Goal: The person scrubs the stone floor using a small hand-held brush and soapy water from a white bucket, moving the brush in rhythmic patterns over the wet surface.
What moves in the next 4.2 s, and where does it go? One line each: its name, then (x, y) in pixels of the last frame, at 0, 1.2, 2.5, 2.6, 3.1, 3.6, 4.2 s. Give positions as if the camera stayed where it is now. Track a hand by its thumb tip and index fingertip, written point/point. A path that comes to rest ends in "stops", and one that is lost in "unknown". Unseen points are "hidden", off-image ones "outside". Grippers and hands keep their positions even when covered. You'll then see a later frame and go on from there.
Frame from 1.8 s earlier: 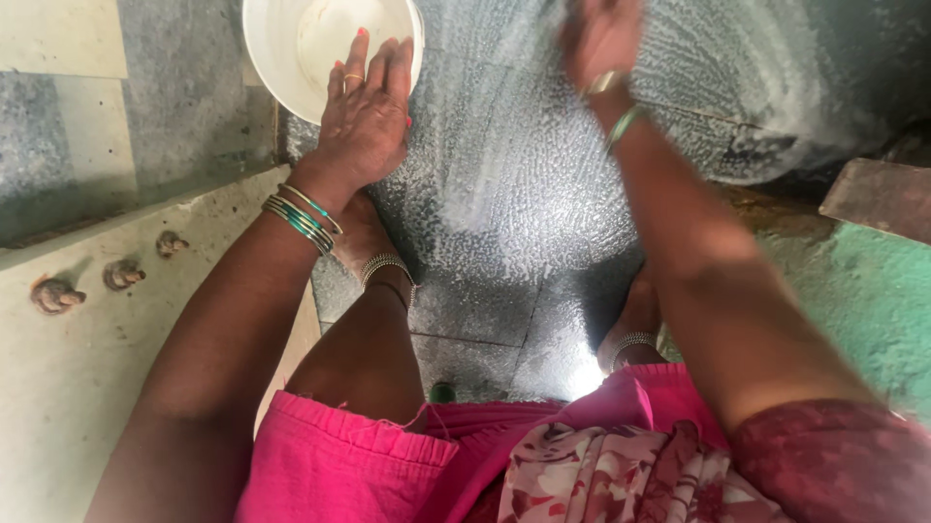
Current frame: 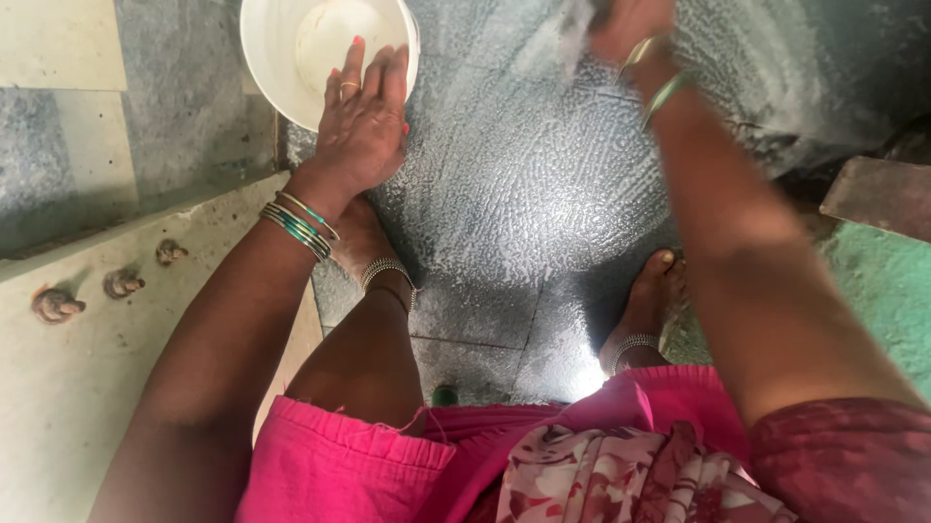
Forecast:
small grey scrub brush: hidden (538, 215) (535, 13) (519, 27) (501, 208) (594, 13) (721, 86)

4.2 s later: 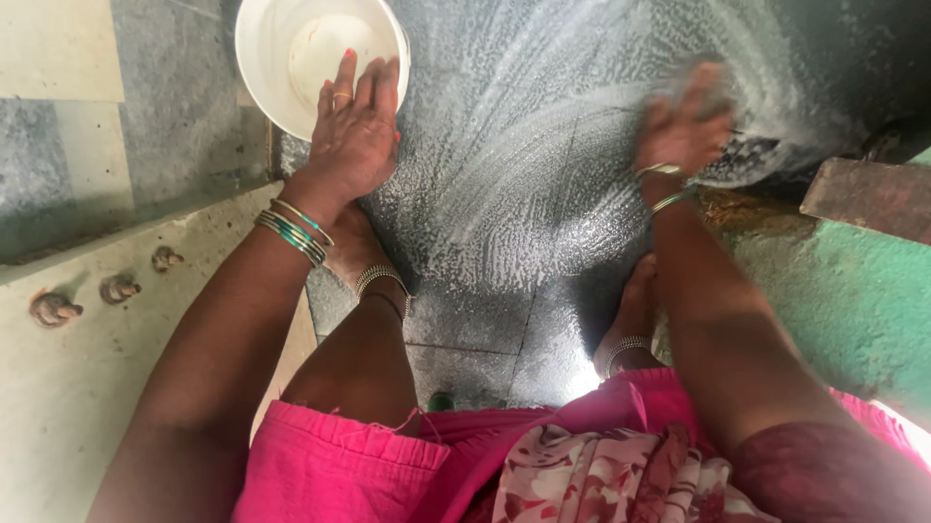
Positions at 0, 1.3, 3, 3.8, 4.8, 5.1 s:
small grey scrub brush: (698, 96) hidden (529, 30) (638, 41) (531, 182) (454, 125)
right hand: (649, 89)/(698, 68) (495, 36)/outside (519, 49)/(535, 11) (612, 74)/(628, 19) (512, 189)/(530, 161) (461, 175)/(435, 138)

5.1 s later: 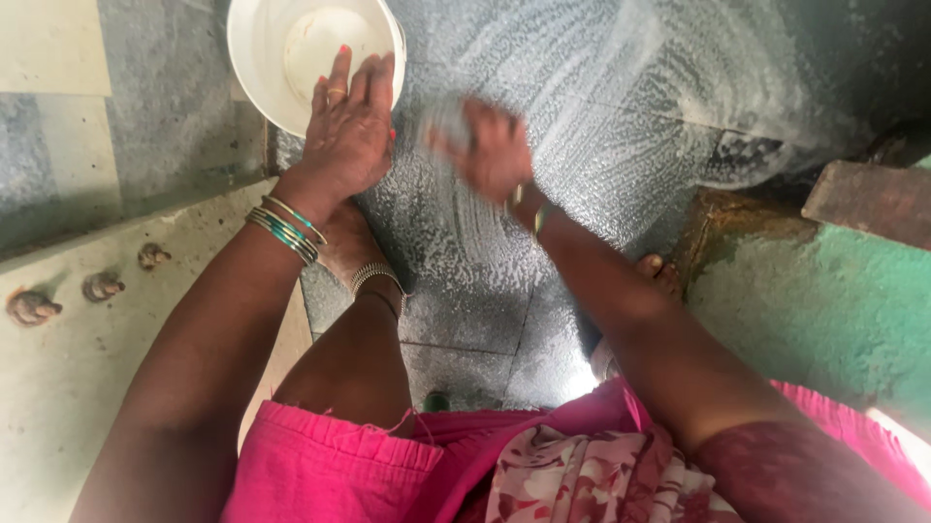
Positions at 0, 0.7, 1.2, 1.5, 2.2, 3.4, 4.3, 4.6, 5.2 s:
small grey scrub brush: (451, 122) (527, 171) (689, 26) (727, 116) (707, 109) hidden (619, 32) (438, 238) (639, 176)
right hand: (458, 173)/(431, 135) (521, 186)/(529, 168) (648, 51)/(688, 16) (687, 142)/(730, 115) (660, 111)/(690, 93) (512, 16)/(551, 17) (582, 43)/(603, 7) (461, 245)/(420, 237) (598, 171)/(613, 158)

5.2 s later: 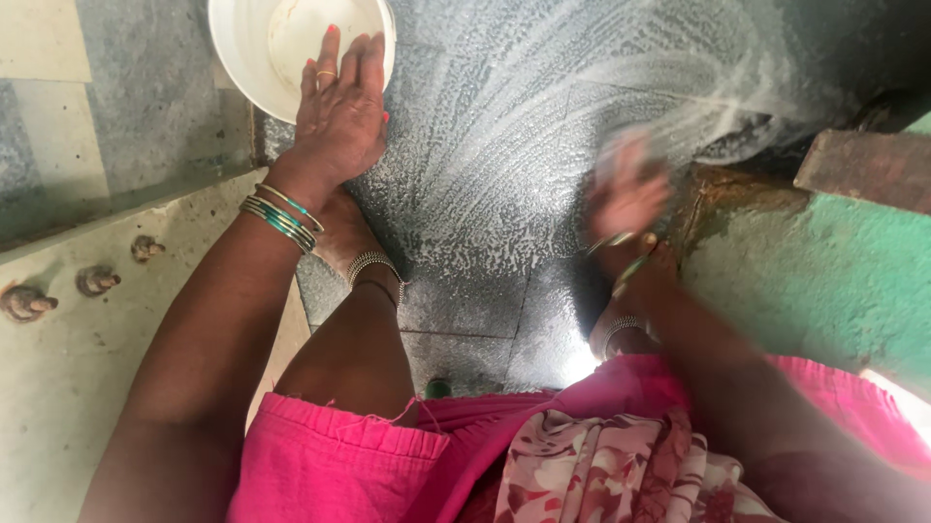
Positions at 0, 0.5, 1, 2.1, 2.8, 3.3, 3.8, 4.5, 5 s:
small grey scrub brush: (628, 157) (623, 93) (437, 177) (427, 81) (433, 134) (437, 173) (705, 4) (641, 43) (425, 166)
right hand: (588, 153)/(602, 140) (596, 109)/(640, 89) (445, 172)/(454, 158) (447, 130)/(414, 78) outside (446, 207)/(420, 171) (649, 6)/outside (607, 60)/(659, 35) (442, 202)/(436, 168)

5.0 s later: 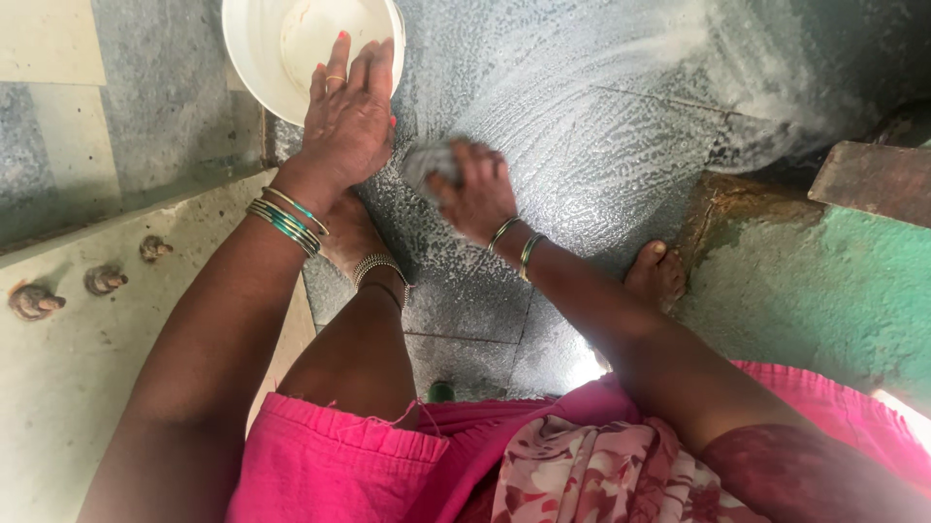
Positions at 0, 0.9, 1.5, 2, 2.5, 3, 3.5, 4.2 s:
small grey scrub brush: (433, 169) (451, 204) (473, 147) outside (472, 229) (538, 39) (509, 88) (453, 175)
right hand: (449, 205)/(444, 170) (468, 242)/(443, 223) (476, 169)/(470, 149) (481, 33)/outside (490, 257)/(460, 230) (521, 95)/(527, 33) (532, 141)/(507, 88) (487, 201)/(440, 187)

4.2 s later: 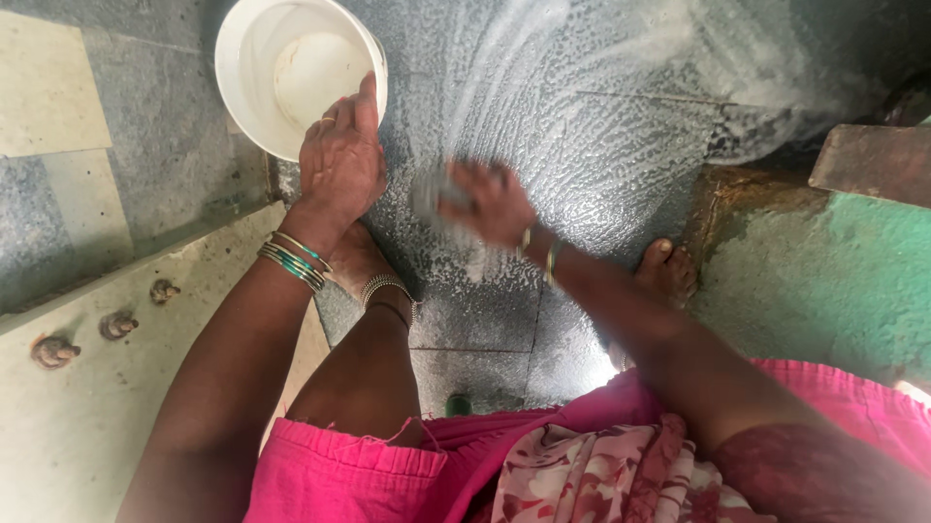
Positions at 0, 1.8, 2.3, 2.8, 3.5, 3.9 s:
small grey scrub brush: (444, 196) (504, 141) (649, 23) (554, 81) (462, 273) (534, 16)
right hand: (479, 218)/(431, 208) (506, 152)/(528, 139) (651, 42)/(691, 29) (548, 98)/(583, 68) (467, 275)/(450, 269) (509, 70)/(524, 11)

